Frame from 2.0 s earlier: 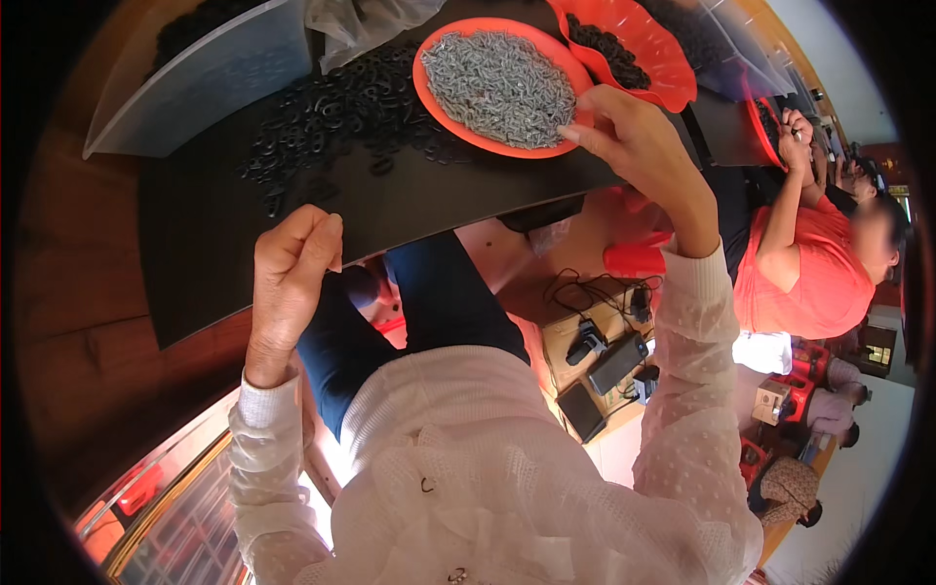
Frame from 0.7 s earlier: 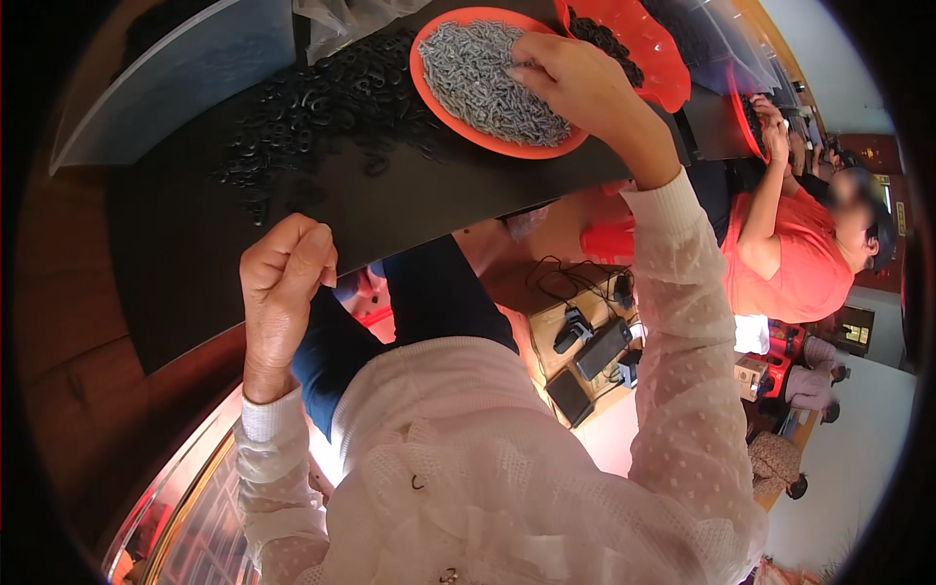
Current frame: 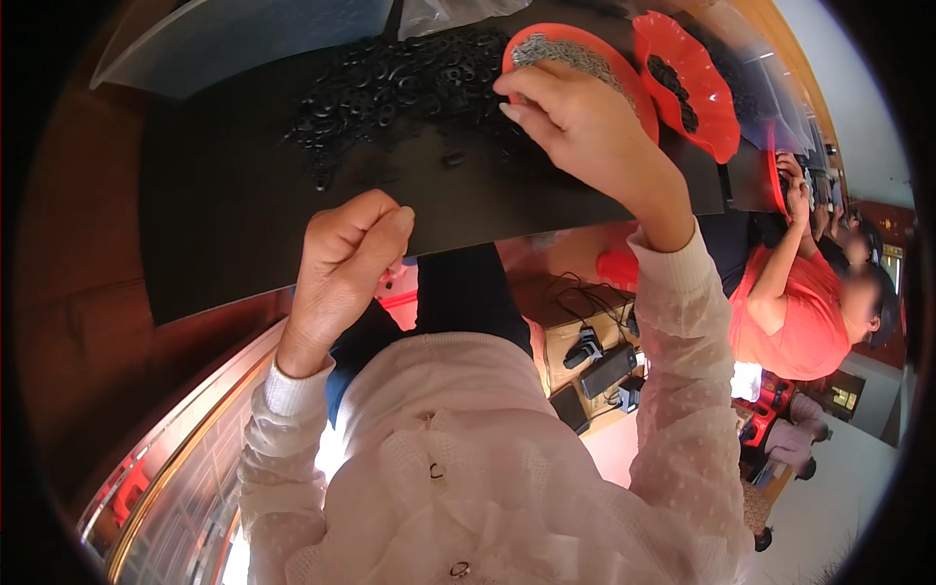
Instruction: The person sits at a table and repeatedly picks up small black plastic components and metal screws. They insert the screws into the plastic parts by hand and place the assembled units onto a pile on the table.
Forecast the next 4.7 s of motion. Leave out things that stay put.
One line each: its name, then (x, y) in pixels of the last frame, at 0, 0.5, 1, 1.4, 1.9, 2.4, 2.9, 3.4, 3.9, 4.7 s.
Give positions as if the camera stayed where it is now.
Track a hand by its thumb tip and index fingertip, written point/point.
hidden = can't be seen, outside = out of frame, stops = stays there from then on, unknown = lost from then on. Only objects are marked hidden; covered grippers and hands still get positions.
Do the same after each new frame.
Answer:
black plastic cord-lock insert: hidden hidden hidden (457, 126) (455, 163) (435, 173) (427, 174) (427, 174) (427, 174) (397, 177)
left hand: (399, 211)/(398, 251) (411, 218)/(400, 250) (415, 228)/(394, 258) (412, 229)/(394, 258) (420, 233)/(392, 260) (412, 229)/(390, 257) (389, 236)/(384, 271) (384, 302)/(371, 328) (483, 467)/(476, 460) (412, 308)/(403, 317)
right hand: (515, 106)/(511, 89) (462, 107)/(462, 98) (441, 127)/(450, 112) (465, 135)/(460, 115) (466, 173)/(474, 157) (465, 181)/(462, 168) (462, 277)/(473, 266) (461, 321)/(467, 310) (481, 268)/(482, 260) (419, 182)/(409, 167)

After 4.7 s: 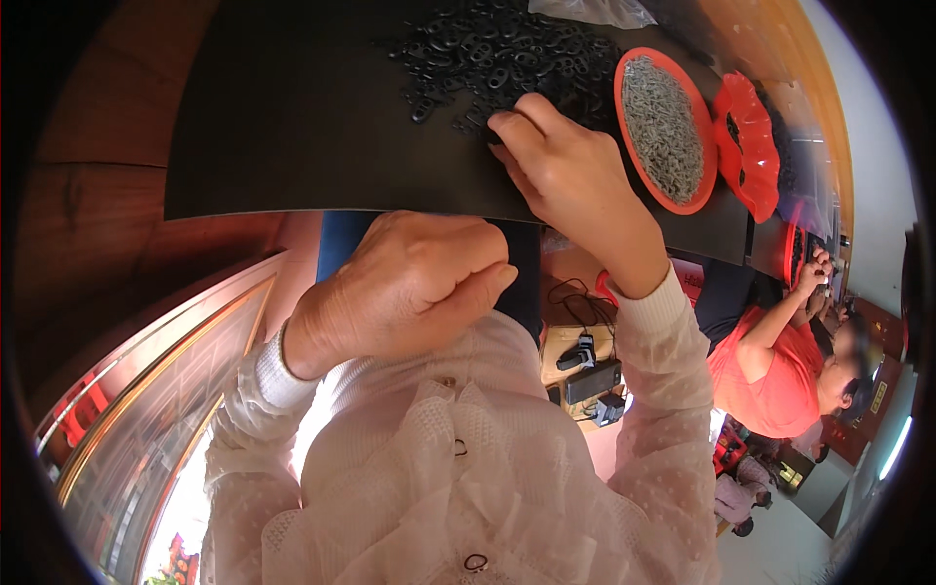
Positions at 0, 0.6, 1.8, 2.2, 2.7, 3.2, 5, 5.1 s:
black plastic cord-lock insert: (494, 136) hidden (514, 185) (510, 187) (514, 184) (518, 181) hidden hidden
left hand: (486, 266)/(477, 274) (509, 166)/(476, 196) (498, 174)/(503, 190) (490, 177)/(501, 185) (498, 211)/(501, 210) (503, 183)/(508, 191) (444, 140)/(451, 142) (443, 140)/(451, 141)
right hand: (510, 148)/(508, 130) (517, 198)/(522, 181) (526, 165)/(523, 170) (522, 173)/(539, 179) (524, 206)/(544, 200) (627, 145)/(621, 134) (490, 146)/(502, 151) (491, 144)/(503, 152)

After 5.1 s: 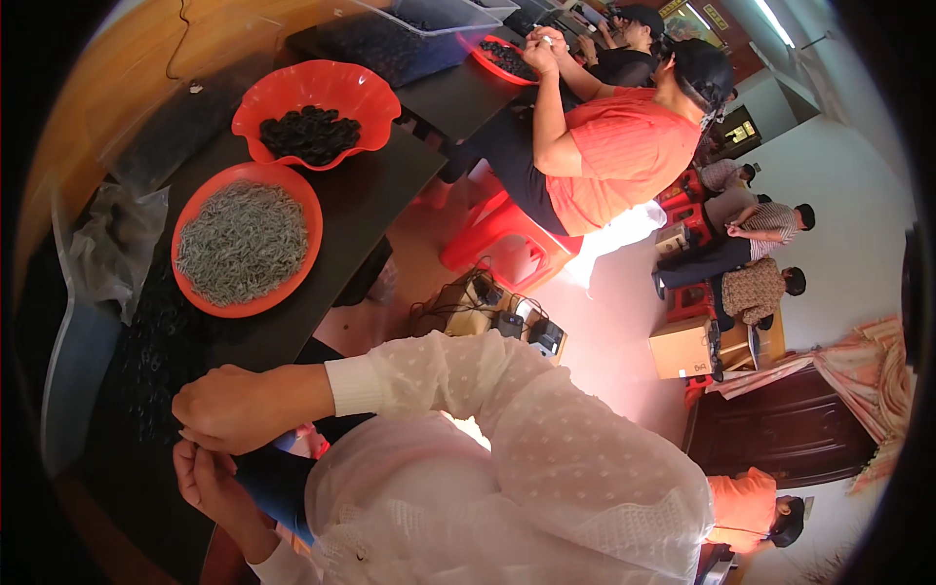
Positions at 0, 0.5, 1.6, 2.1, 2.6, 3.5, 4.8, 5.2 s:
black plastic cord-lock insert: hidden (199, 447) (211, 438) (212, 440) (213, 439) (225, 440) stops
small metal spring: hidden hidden hidden hidden (205, 436) (223, 430) stops
left hand: (196, 447)/(199, 440) (192, 453)/(193, 439) (209, 447)/(213, 444) (210, 445)/(217, 446) (212, 447)/(219, 451) (224, 450)/(232, 453) stops
right hand: (196, 441)/(208, 423) (194, 439)/(202, 429) (189, 436)/(206, 424) (197, 436)/(208, 425) (207, 430)/(207, 424) (168, 354)/(157, 354) (182, 366)/(164, 370) (183, 369)/(168, 365)

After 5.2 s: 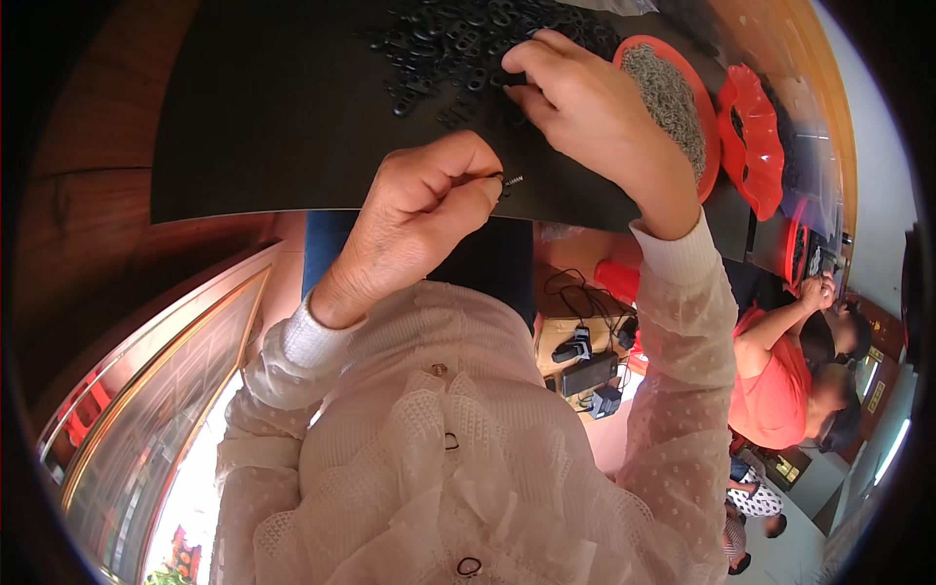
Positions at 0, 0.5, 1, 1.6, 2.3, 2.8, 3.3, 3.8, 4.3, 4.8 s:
black plastic cord-lock insert: (503, 186) (505, 184) (506, 185) (504, 194) (496, 176) (500, 175) (507, 173) (509, 173) (510, 143) hidden
black plastic cord-lock housing: (515, 79) (506, 76) hidden hidden (525, 150) (521, 160) (517, 163) (516, 163) (517, 158) (518, 180)
left hand: (478, 186)/(485, 198) (481, 187)/(488, 199) (483, 189)/(488, 197) (479, 195)/(499, 199) (475, 172)/(487, 184) (484, 172)/(492, 185) (492, 162)/(495, 182) (500, 162)/(496, 181) (482, 149)/(493, 163) (500, 159)/(503, 179)
right hand: (522, 89)/(521, 66) (512, 81)/(523, 67) (513, 73)/(517, 72) (476, 123)/(463, 116) (531, 133)/(535, 166) (522, 145)/(539, 172) (519, 151)/(539, 167) (515, 149)/(541, 169) (482, 182)/(516, 129) (502, 200)/(521, 151)

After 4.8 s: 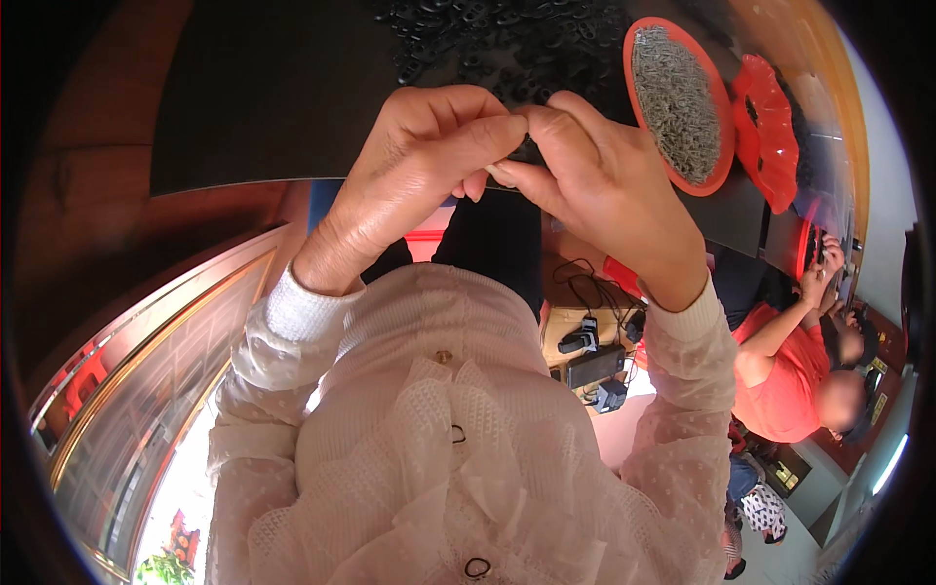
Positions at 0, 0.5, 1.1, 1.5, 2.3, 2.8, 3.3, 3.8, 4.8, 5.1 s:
black plastic cord-lock insert: hidden hidden (524, 133) (523, 139) (519, 148) (517, 154) (517, 135) (519, 142) (516, 146) (520, 150)
black plastic cord-lock housing: (526, 151) (521, 158) (525, 141) (525, 149) (519, 157) (519, 170) (518, 151) (518, 157) (511, 163) (514, 167)
left hand: (507, 128)/(511, 150) (505, 139)/(501, 164) (503, 121)/(503, 151) (501, 137)/(501, 164) (485, 149)/(477, 171) (487, 151)/(482, 173) (483, 136)/(486, 164) (488, 134)/(488, 166) (491, 137)/(498, 161) (491, 146)/(480, 175)
right hand: (510, 173)/(530, 121) (506, 188)/(539, 142) (516, 156)/(531, 168) (521, 171)/(533, 176) (491, 190)/(531, 142) (500, 202)/(534, 148) (507, 199)/(526, 179) (535, 177)/(527, 190) (528, 180)/(517, 187) (495, 195)/(541, 183)

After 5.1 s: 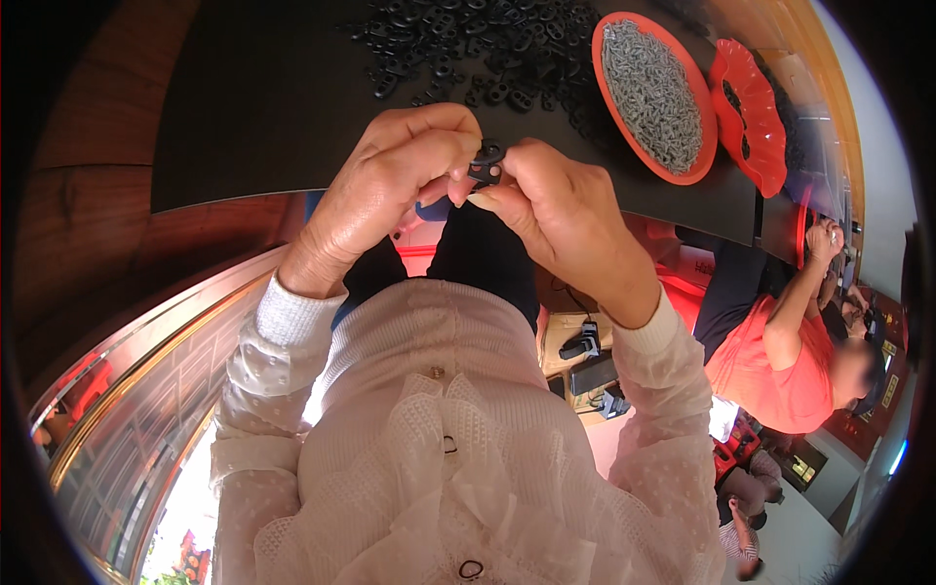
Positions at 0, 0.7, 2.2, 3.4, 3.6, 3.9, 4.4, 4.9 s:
black plastic cord-lock housing: (486, 168) (489, 164) (483, 162) (552, 144) hidden hidden hidden hidden
left hand: (460, 149)/(453, 178) (456, 144)/(459, 172) (463, 169)/(442, 181) (470, 146)/(455, 187) (480, 165)/(459, 199) (484, 173)/(456, 201) (498, 179)/(458, 199) (493, 172)/(463, 203)
right hand: (469, 197)/(514, 182) (479, 193)/(497, 144) (459, 191)/(509, 169) (567, 140)/(570, 146) (770, 100)/(755, 103) (735, 85)/(729, 83) (538, 100)/(536, 76) (555, 81)/(549, 58)

